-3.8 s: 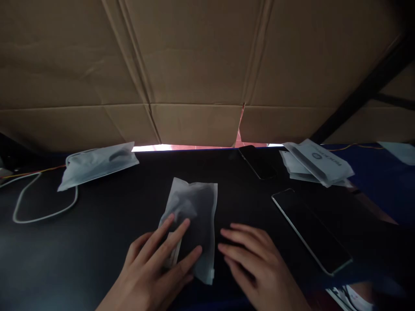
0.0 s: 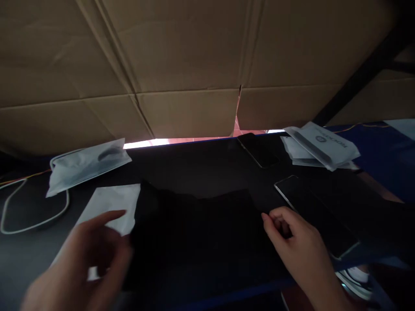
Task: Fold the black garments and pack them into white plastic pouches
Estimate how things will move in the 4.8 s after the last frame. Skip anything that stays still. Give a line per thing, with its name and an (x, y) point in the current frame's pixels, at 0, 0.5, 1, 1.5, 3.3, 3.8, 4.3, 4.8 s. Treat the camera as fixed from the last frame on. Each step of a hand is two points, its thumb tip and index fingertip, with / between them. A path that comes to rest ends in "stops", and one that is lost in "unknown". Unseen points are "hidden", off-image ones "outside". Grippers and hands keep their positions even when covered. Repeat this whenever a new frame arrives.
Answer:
black garment: (198, 238) (204, 242) (202, 252) (217, 238) (203, 249) (198, 248) (200, 243) (198, 247)
right hand: (265, 217)/(272, 230) (266, 221)/(266, 214) (279, 238)/(265, 231) (263, 178)/(258, 167) (278, 242)/(272, 221) (234, 240)/(229, 209) (233, 240)/(230, 210) (243, 239)/(235, 209)

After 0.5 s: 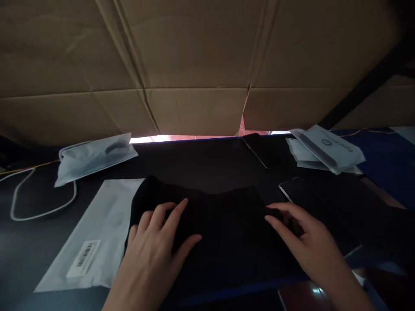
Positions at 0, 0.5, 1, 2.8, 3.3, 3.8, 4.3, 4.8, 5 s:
black garment: (207, 238) (206, 247) (221, 234) (208, 244) (202, 243) (203, 238) (203, 242) (218, 238) (217, 243)
left hand: (189, 230)/(183, 204) (178, 245)/(185, 241) (190, 211)/(179, 176) unknown
right hand: (269, 219)/(269, 213) (282, 236)/(268, 229) (268, 177)/(263, 167) (282, 239)/(276, 219) (237, 237)/(233, 206) (236, 237)/(233, 207) (246, 236)/(239, 207) (243, 236)/(238, 209) (246, 237)/(238, 211)

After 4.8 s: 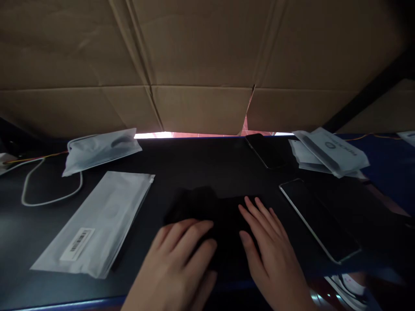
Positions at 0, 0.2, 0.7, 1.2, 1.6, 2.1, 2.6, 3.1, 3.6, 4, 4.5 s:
translucent white zip pouch with barcode label: (101, 223) (101, 223) (101, 223) (101, 223) (101, 223) (115, 207) (156, 210) (159, 206) (168, 207) (162, 216) (151, 230)
black garment: (217, 233) (215, 238) (212, 236) (209, 219) (214, 220) (203, 234) (204, 229) (206, 231) (233, 219) (213, 228) (205, 228)
left hand: (192, 259)/(210, 250) (177, 270)/(195, 229) (170, 244)/(167, 207) (218, 226)/(218, 188) (231, 257)/(232, 208) (138, 224)/(136, 201) (175, 229)/(183, 209) (166, 221)/(175, 200) (178, 224)/(181, 228) (181, 224)/(187, 216) (182, 221)/(186, 213)
right hand: (241, 233)/(238, 207) (244, 234)/(237, 209) (247, 236)/(239, 210) (259, 238)/(250, 210) (256, 239)/(249, 209) (216, 265)/(200, 234) (211, 237)/(195, 215) (211, 230)/(198, 216) (235, 225)/(225, 205) (218, 245)/(200, 226) (184, 264)/(176, 260)

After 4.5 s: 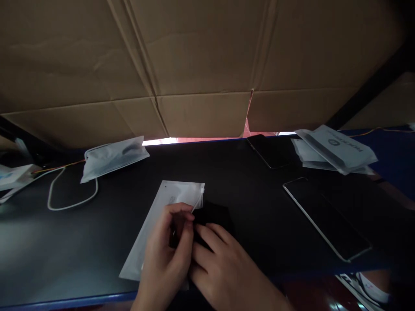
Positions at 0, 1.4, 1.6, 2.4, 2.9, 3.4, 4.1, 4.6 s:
translucent white zip pouch with barcode label: (162, 225) (182, 224) (185, 225) (191, 219) (194, 225) (189, 234) (191, 229) (164, 217)
black garment: (211, 226) (208, 228) (205, 227) (216, 228) (200, 231) hidden hidden hidden
left hand: (189, 220)/(192, 212) (182, 232)/(180, 200) (183, 239)/(180, 204) (209, 258)/(188, 203) (213, 278)/(206, 214) (211, 185)/(213, 178) (202, 171)/(205, 179) (183, 228)/(192, 199)
right hand: (192, 260)/(184, 257) (207, 254)/(196, 239) (193, 254)/(180, 250) (220, 237)/(229, 199) (199, 226)/(209, 222) (233, 204)/(227, 200) (205, 260)/(207, 268) (234, 227)/(231, 201)

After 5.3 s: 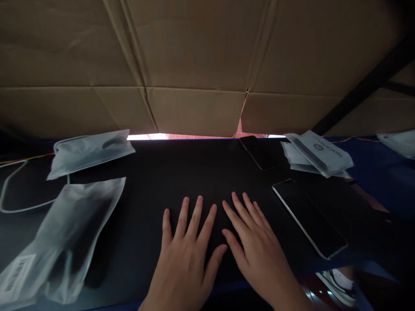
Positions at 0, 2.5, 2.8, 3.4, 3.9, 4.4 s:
translucent white zip pouch with barcode label: (68, 238) (178, 261) (185, 260) (194, 246) (182, 239) (112, 213)
black garment: hidden hidden hidden hidden (212, 242) (234, 218)
right hand: (225, 231)/(222, 204) (229, 272)/(213, 269) (230, 210)/(223, 219) (227, 249)/(222, 235) (222, 249)/(208, 241) (255, 228)/(256, 209)

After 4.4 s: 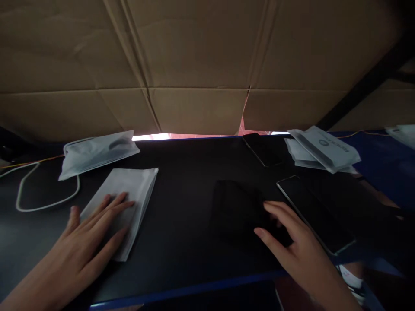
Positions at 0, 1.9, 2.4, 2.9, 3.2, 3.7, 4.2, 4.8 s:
translucent white zip pouch with barcode label: (120, 212) (114, 195) stops
black garment: (239, 214) (209, 225) (207, 209) (206, 248) (208, 248) (214, 240) (208, 240) (212, 240)
left hand: (120, 227)/(132, 202) (178, 229)/(174, 228) (185, 219)/(181, 221) (162, 261)/(183, 242) (172, 246)/(178, 220) (131, 241)/(148, 207) (197, 214)/(200, 185) (167, 179)/(168, 178)
right hand: (260, 224)/(260, 205) (254, 228)/(248, 227) (247, 209)/(243, 212) (270, 250)/(256, 238) (262, 231)/(246, 222) (261, 183)/(262, 185) (227, 213)/(222, 189) (251, 178)/(250, 179)

